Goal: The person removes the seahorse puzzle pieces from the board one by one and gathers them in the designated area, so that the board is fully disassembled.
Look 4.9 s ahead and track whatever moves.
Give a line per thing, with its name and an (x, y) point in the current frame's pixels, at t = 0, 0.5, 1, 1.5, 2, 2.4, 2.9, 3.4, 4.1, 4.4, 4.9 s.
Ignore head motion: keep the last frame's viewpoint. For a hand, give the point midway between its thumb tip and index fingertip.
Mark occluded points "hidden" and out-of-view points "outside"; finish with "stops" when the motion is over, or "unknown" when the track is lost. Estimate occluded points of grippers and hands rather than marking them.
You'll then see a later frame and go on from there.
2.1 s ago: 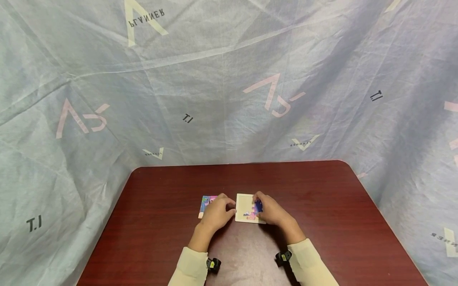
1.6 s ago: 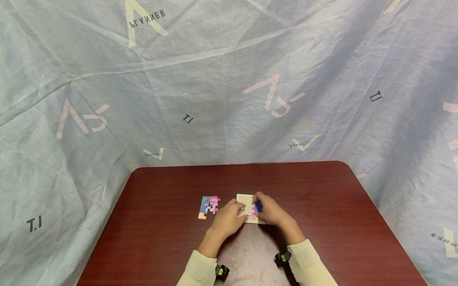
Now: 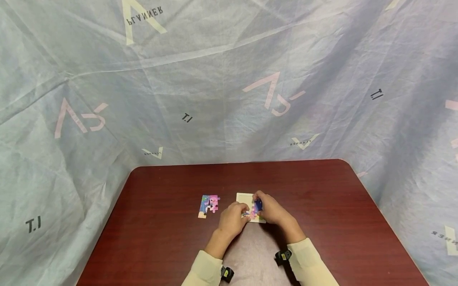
pink puzzle piece: (252, 215) (251, 215) (242, 215) (234, 215) (228, 215) (224, 215) (218, 216) (217, 217) (217, 217) (216, 217) (212, 216)
left hand: (251, 215) (250, 213) (241, 212) (234, 211) (228, 211) (224, 211) (218, 212) (216, 212) (217, 215) (217, 216) (213, 214)

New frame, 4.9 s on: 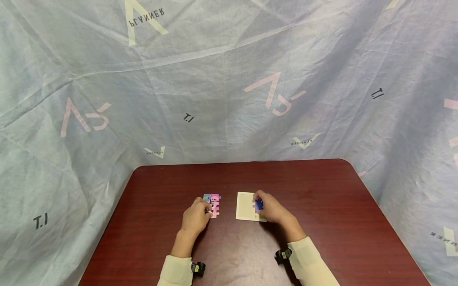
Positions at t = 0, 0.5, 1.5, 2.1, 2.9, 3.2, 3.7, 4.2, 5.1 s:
blue and yellow corner puzzle piece: (260, 217) (260, 217) (260, 217) (260, 217) (260, 216) (260, 215) (260, 215) (259, 215) (251, 215)
left hand: (214, 213) (216, 211) (244, 212) (258, 217) (259, 219) (259, 220) (258, 219) (257, 219) (250, 217)

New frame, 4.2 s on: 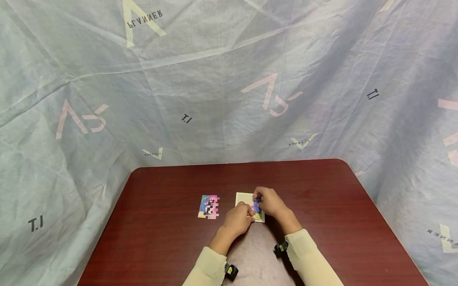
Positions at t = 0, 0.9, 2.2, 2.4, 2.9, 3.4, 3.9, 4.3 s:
blue and yellow corner puzzle piece: (258, 215) (250, 215) (233, 215) (231, 215) (226, 214) (222, 214) stops
left hand: (256, 219) (249, 218) (232, 219) (229, 218) (225, 218) (221, 218) stops

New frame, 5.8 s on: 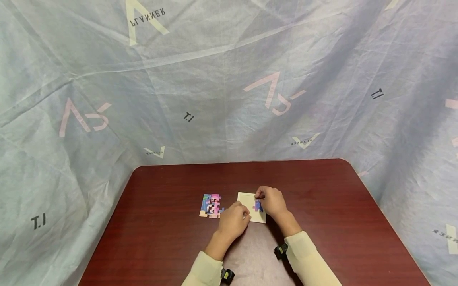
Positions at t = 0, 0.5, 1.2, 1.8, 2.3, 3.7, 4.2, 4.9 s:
left hand: (252, 217) (258, 210) (259, 211) (259, 212) (258, 210) (258, 210) (258, 211) (255, 205)

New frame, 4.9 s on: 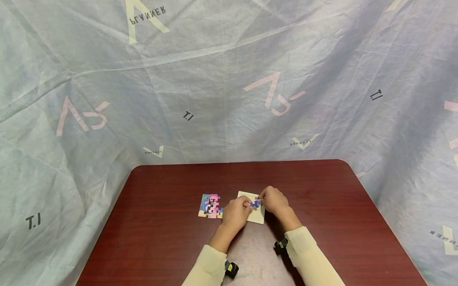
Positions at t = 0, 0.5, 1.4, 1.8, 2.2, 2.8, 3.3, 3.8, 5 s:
blue puzzle piece with pink tab: (253, 205) (242, 205) (225, 202) (224, 204) (224, 204) (223, 206) hidden hidden (222, 206)
left hand: (254, 205) (244, 205) (226, 198) (225, 200) (224, 201) (224, 201) (231, 201) (244, 206) (253, 213)

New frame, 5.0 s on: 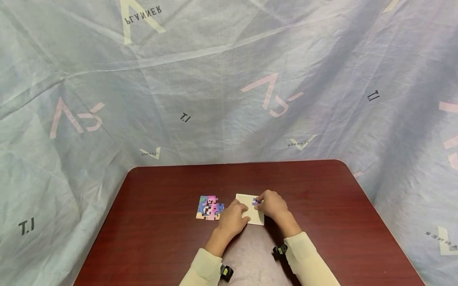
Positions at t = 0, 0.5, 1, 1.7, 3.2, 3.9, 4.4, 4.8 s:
blue and purple corner puzzle piece: (255, 203) (257, 202) (256, 202) (257, 203) (257, 204) (253, 202) (248, 201) (242, 199)
left hand: (251, 215) (252, 214) (257, 209) (259, 203) (258, 204) (256, 203) (252, 201) (245, 199)
right hand: (258, 204) (259, 204) (262, 206) (262, 209) stops

